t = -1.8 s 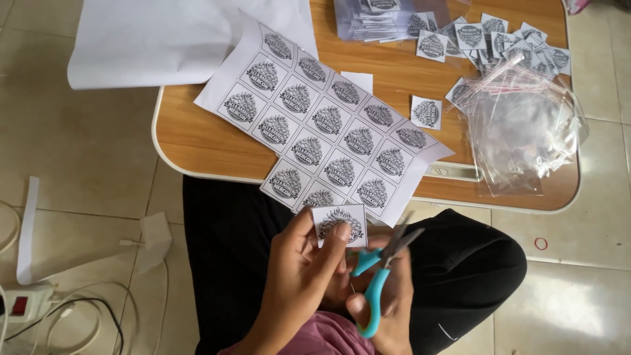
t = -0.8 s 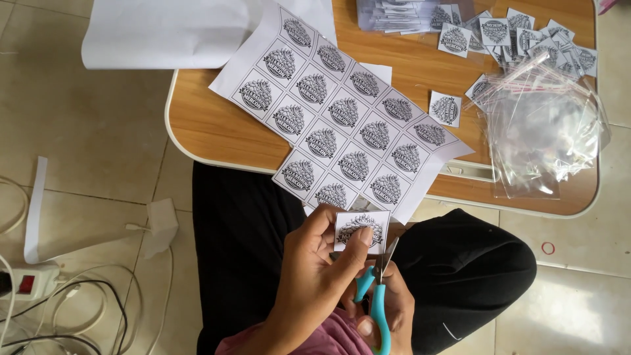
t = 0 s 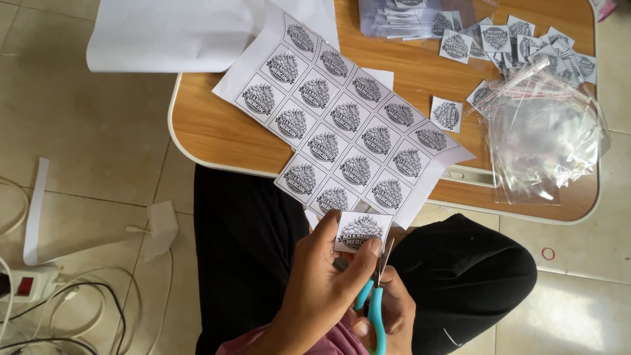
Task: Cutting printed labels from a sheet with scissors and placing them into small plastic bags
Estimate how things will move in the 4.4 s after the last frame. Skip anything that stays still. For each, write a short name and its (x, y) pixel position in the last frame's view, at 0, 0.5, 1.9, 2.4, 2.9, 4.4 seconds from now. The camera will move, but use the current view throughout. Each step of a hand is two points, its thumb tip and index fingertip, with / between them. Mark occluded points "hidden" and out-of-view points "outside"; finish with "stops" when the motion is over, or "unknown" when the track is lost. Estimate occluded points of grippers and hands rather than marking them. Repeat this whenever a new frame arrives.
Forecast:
small square printed label: (363, 233) (364, 231) (360, 239) (362, 250) (363, 251) (364, 258)
left hand: (381, 250)/(367, 239) (377, 246)/(379, 230) (370, 244)/(371, 242) (378, 254)/(377, 256) (380, 255)/(377, 254) (384, 258)/(376, 260)
right hand: (354, 319)/(359, 274) (349, 318)/(363, 280) (348, 321)/(361, 283) (358, 330)/(367, 288) stops

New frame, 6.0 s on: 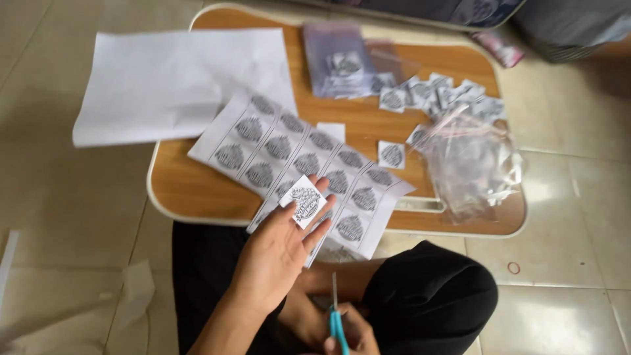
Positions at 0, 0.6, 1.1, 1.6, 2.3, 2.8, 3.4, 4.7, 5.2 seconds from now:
turquoise-handled scissors: (336, 316) (336, 305) (337, 298) (344, 296) (335, 306) (325, 318) (338, 314) (335, 296) (363, 314)
small square printed label: (304, 201) (424, 84) (397, 130) stops
sheet of printed labels: (304, 170) (304, 170) (304, 170) (304, 170) (295, 175) (301, 177) (299, 179) (311, 196) (307, 195)
left hand: (291, 209)/(317, 182) (426, 87)/(432, 85) (361, 70)/(348, 18) (266, 248)/(277, 247) (303, 257)/(307, 245) (297, 245)/(304, 254) (310, 250)/(310, 234) (284, 254)/(301, 246) (274, 235)/(292, 249)

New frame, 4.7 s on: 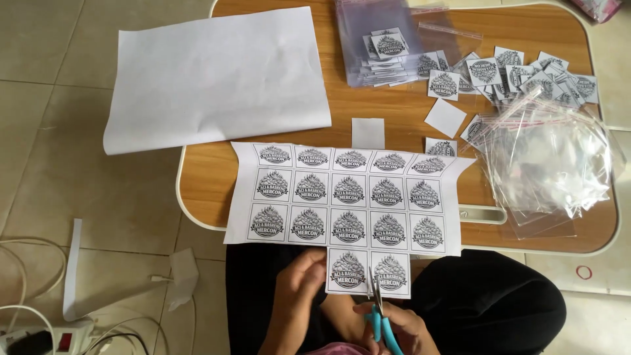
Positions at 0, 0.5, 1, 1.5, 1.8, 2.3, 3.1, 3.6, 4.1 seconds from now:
turquoise-handled scissors: (379, 311) (411, 331) (410, 319) (377, 314) (373, 316) (387, 312) (396, 303) (391, 301) (393, 306)
sheet of printed labels: (347, 202) (342, 201) (335, 191) (335, 188) (341, 175) (325, 222) (341, 237) stops
left hand: (320, 270)/(338, 257) (308, 248)/(329, 262) (385, 323)/(394, 312) (321, 180)/(275, 131) (281, 174)/(265, 195) (276, 255)/(283, 259) (296, 267)/(297, 257) (291, 271)/(294, 258) (294, 272)/(297, 263)
right hand: (380, 339)/(355, 308) (416, 353)/(401, 327) (403, 352)/(387, 310) (361, 340)/(362, 305) (353, 348)/(354, 308) (375, 342)/(365, 299) (383, 331)/(368, 286) (373, 327)/(365, 294) (386, 335)/(366, 291)

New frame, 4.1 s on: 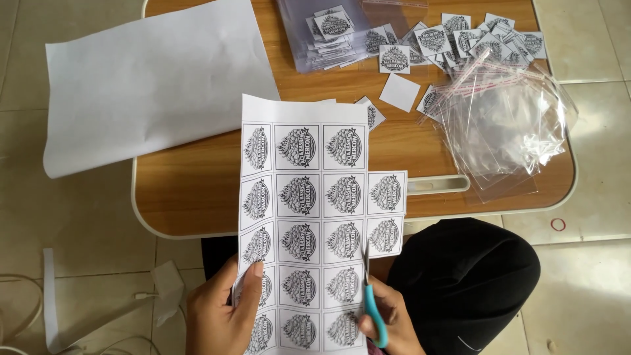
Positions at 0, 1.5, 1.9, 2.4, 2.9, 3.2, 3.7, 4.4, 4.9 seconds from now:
turquoise-handled scissors: (369, 290) (367, 278) (365, 273) (362, 273) (364, 270) (365, 270) (363, 267) (367, 267) (364, 262)
sheet of printed labels: (304, 233) (306, 239) (305, 241) (303, 242) (306, 244) (307, 244) (306, 242) (305, 246) (303, 248)
left hand: (260, 273)/(262, 264) (262, 280)/(260, 252) (262, 282)/(262, 259) (260, 282)/(260, 259) (261, 283)/(261, 262) (263, 285)/(263, 258) (263, 282)/(263, 258) (263, 283)/(263, 269) (259, 286)/(262, 263)
right hand: (362, 320)/(344, 279) (358, 307)/(343, 273) (352, 300)/(343, 284) (347, 302)/(348, 288) (356, 299)/(345, 284) (355, 297)/(347, 287) (348, 294)/(352, 291) (364, 296)/(350, 287) (355, 292)/(342, 269)

